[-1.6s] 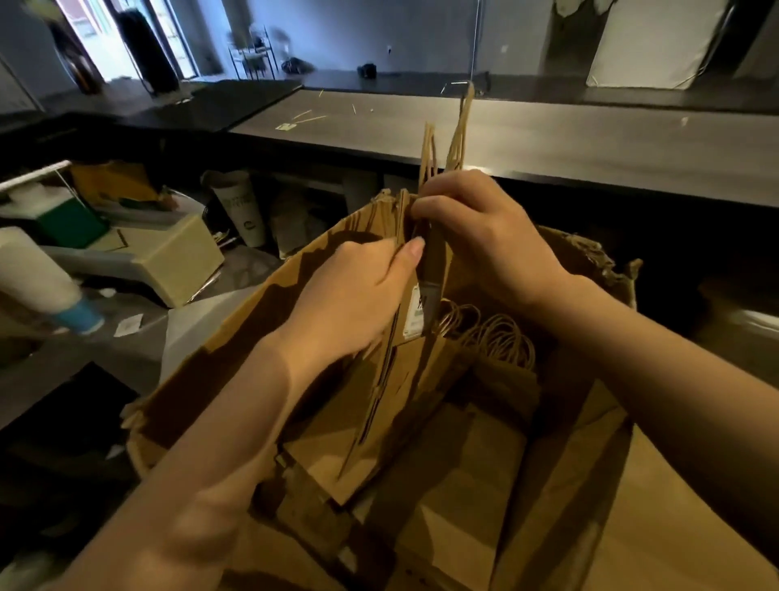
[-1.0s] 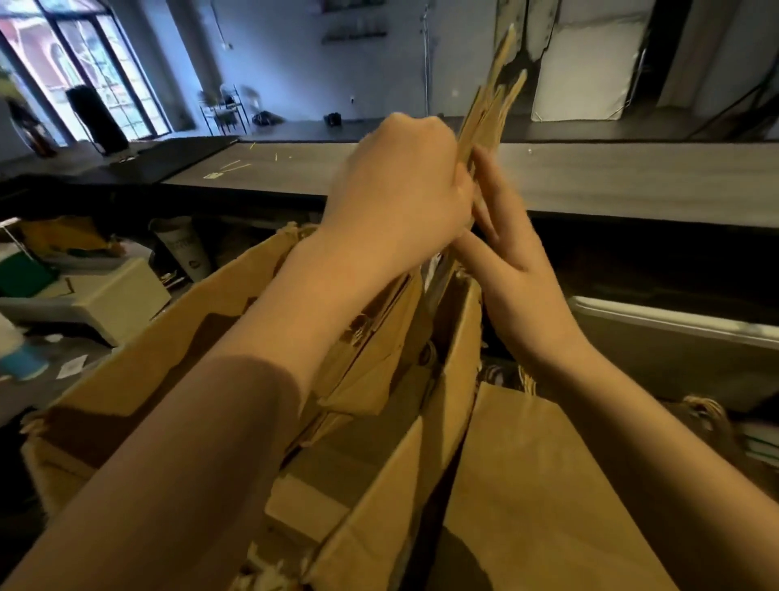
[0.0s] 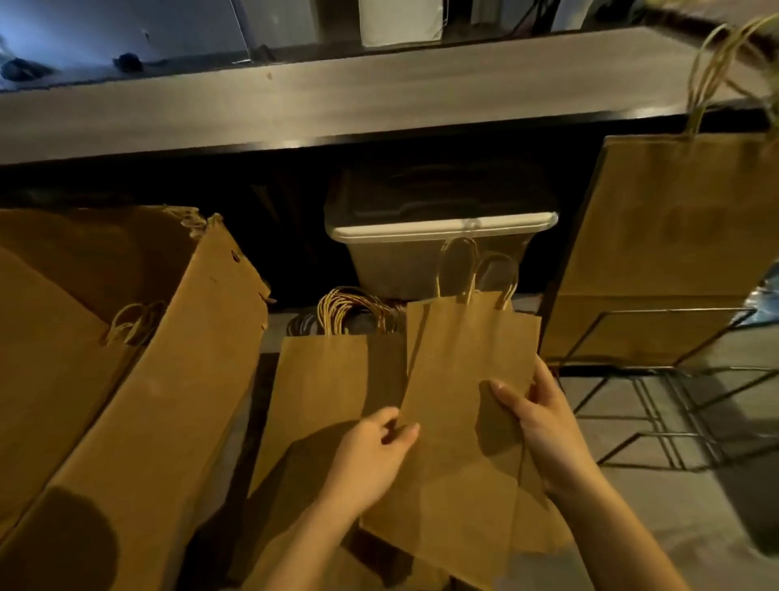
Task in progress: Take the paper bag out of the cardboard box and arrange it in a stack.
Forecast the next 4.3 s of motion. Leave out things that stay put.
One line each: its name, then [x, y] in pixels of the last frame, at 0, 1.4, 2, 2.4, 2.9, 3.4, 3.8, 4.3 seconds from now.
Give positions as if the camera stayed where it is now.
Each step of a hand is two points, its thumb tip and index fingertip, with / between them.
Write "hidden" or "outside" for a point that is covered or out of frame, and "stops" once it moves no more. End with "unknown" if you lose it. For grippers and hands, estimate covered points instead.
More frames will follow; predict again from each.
small brown paper bags: [460, 426] [488, 428] [496, 444] [496, 444] [496, 444] hidden hidden hidden
left hand: [419, 421]/[400, 403] [445, 444]/[441, 406] [455, 434]/[453, 400] [310, 330]/[329, 302] [19, 322]/[68, 302] outside outside outside
right hand: [487, 374]/[503, 340] [518, 451]/[545, 388] [461, 445]/[455, 397] [320, 370]/[303, 336] [33, 352]/[27, 331] outside [103, 391]/[106, 331] [120, 395]/[141, 333]

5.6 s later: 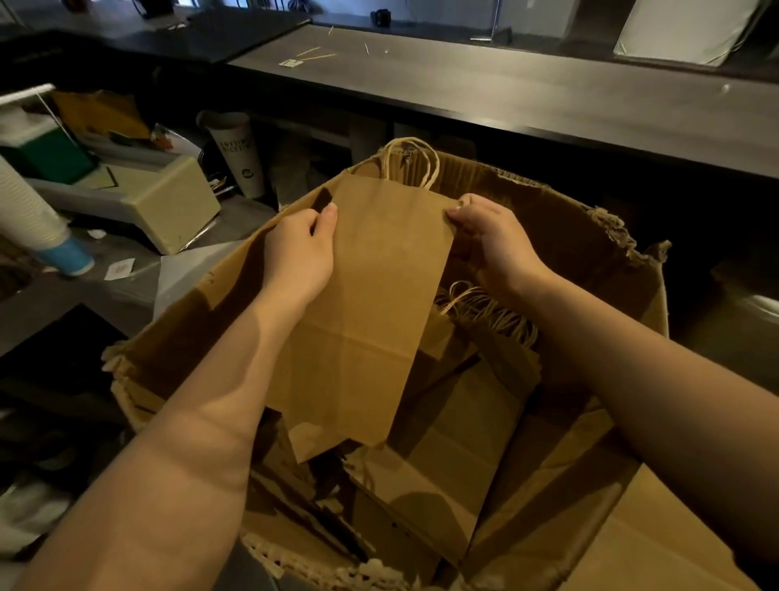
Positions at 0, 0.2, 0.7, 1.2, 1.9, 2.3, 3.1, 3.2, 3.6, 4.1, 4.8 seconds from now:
small brown paper bags: [363, 311] [358, 318] [344, 312] [347, 309] [341, 316] [339, 316] [344, 319] [341, 317] [335, 320] [377, 315] outside
small brown paper bag: [426, 353] [426, 353] [426, 353] [426, 353] [388, 360] [392, 360] [399, 361] [399, 354] [395, 327] [516, 274] outside
left hand: [330, 198]/[332, 241] [322, 193]/[324, 237] [313, 187]/[314, 224] [321, 185]/[320, 222] [317, 188]/[317, 228] [317, 191]/[316, 227] [326, 188]/[323, 226] [324, 188]/[323, 225] [309, 188]/[310, 230] [347, 168]/[365, 205] outside
right hand: [447, 204]/[448, 223] [452, 200]/[435, 237] [439, 276]/[440, 279] [448, 345]/[475, 348] [440, 339]/[470, 341] [437, 345]/[467, 313] [440, 344]/[454, 286] [440, 325]/[452, 278] [430, 253]/[432, 230] [578, 167]/[602, 152] outside

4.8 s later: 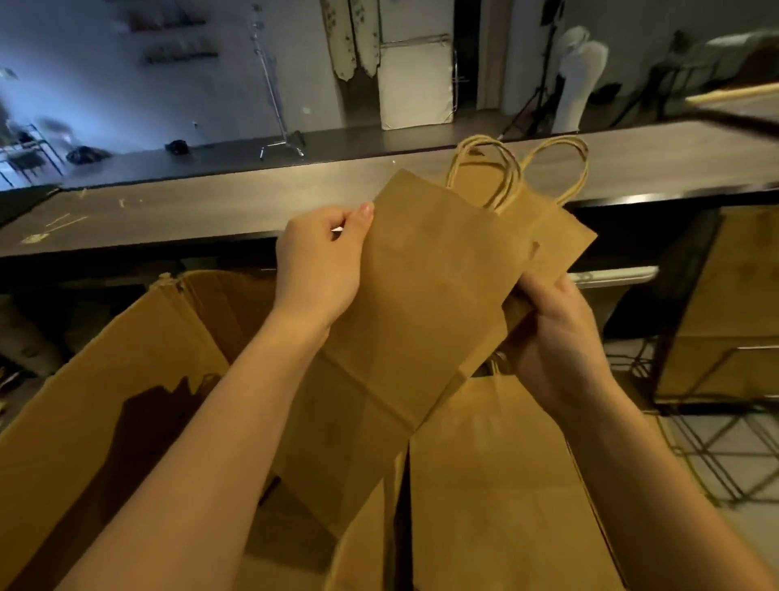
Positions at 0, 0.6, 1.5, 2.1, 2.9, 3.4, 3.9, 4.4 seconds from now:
small brown paper bags: [396, 341] [549, 414] [559, 503] [594, 476] [626, 464] stops
small brown paper bag: [526, 262] [655, 347] [614, 455] [686, 465] hidden hidden hidden hidden
left hand: [365, 191]/[381, 237] [534, 319]/[533, 338] [509, 442]/[484, 421] [576, 447]/[548, 415] [648, 473]/[609, 428] [544, 381]/[540, 364] [331, 346]/[342, 336] [195, 387]/[203, 379]
right hand: [504, 260]/[496, 250] [626, 376]/[628, 341] [643, 450]/[628, 414] [631, 512]/[640, 450] [647, 482]/[636, 436] [555, 407]/[528, 374] [409, 372]/[376, 348] [248, 397]/[202, 365]

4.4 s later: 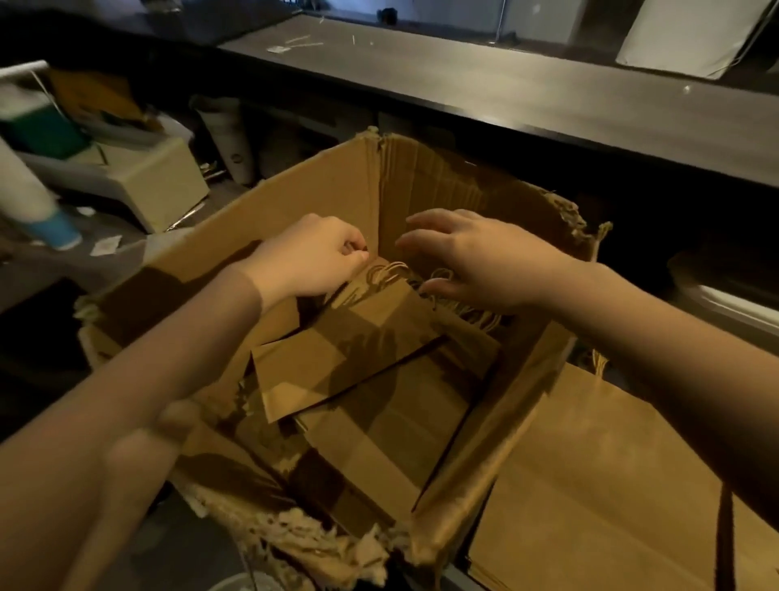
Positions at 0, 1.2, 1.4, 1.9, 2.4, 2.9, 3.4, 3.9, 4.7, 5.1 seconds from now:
plain brown paper bag: [347, 347] [325, 344] [317, 333] [296, 319] [295, 317] [298, 318] [298, 318] [296, 318] [296, 315] [343, 258]
brown paper bags with 9.9 sticker: hidden hidden hidden hidden hidden hidden hidden hidden [357, 357] [437, 218]
left hand: [373, 249]/[377, 245] [348, 271]/[345, 237] [350, 259]/[341, 246] [322, 246]/[326, 230] [316, 238]/[314, 214] [314, 240]/[312, 215] [317, 242]/[318, 222] [318, 242]/[320, 227] [324, 239]/[353, 235] [421, 156]/[424, 190]
right hand: [418, 283]/[390, 230] [366, 280]/[362, 250] [350, 253]/[347, 237] [379, 209]/[374, 192] [437, 324]/[401, 297] [435, 331]/[405, 318] [426, 326]/[408, 318] [434, 332]/[418, 332] [377, 264]/[367, 253] [451, 170]/[445, 146]

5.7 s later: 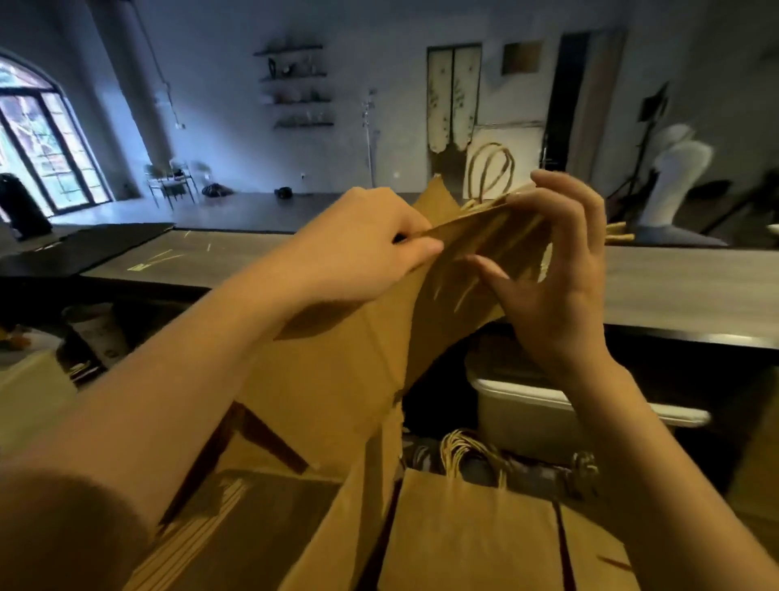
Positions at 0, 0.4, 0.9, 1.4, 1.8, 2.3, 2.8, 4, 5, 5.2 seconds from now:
plain brown paper bag: [353, 353] [576, 446] outside outside outside outside hidden hidden hidden hidden
brown paper bags with 9.9 sticker: [463, 292] [677, 399] [475, 536] outside outside outside outside outside outside outside
left hand: [450, 232]/[407, 269] [579, 343]/[569, 364] [481, 505]/[494, 556] [467, 505]/[471, 559] [491, 516]/[517, 541] outside/[558, 568] outside outside outside outside
right hand: [474, 248]/[523, 190] [637, 356]/[757, 299] outside outside outside outside outside outside outside outside

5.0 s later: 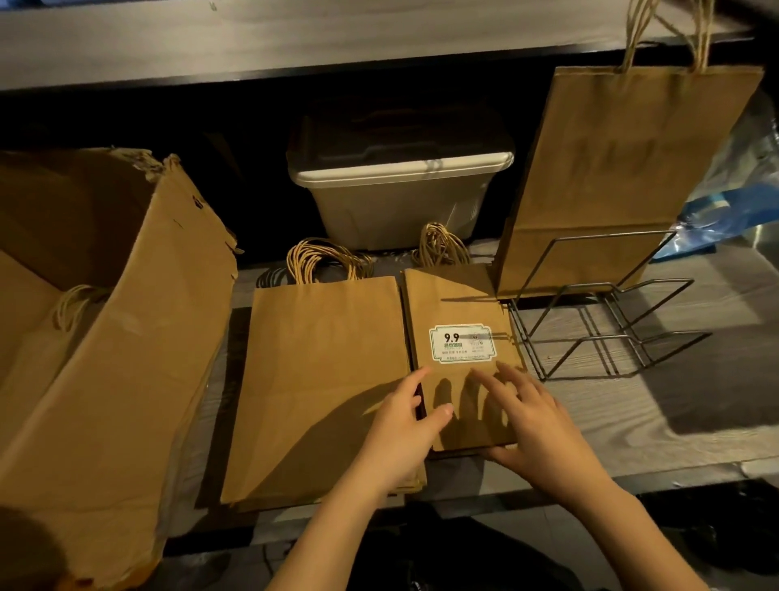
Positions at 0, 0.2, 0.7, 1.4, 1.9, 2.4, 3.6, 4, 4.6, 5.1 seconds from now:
pair of brown paper bags: hidden hidden hidden [39, 457] [39, 457] [39, 457] outside outside outside [337, 312]
left hand: [451, 398]/[435, 355] [427, 379]/[426, 354] [292, 280]/[297, 257] outside outside outside outside outside outside [280, 279]/[292, 271]
right hand: [472, 446]/[469, 361] [450, 419]/[439, 352] [301, 313]/[274, 272] outside [63, 388]/outside [103, 388]/[28, 381] outside outside outside [337, 259]/[380, 185]

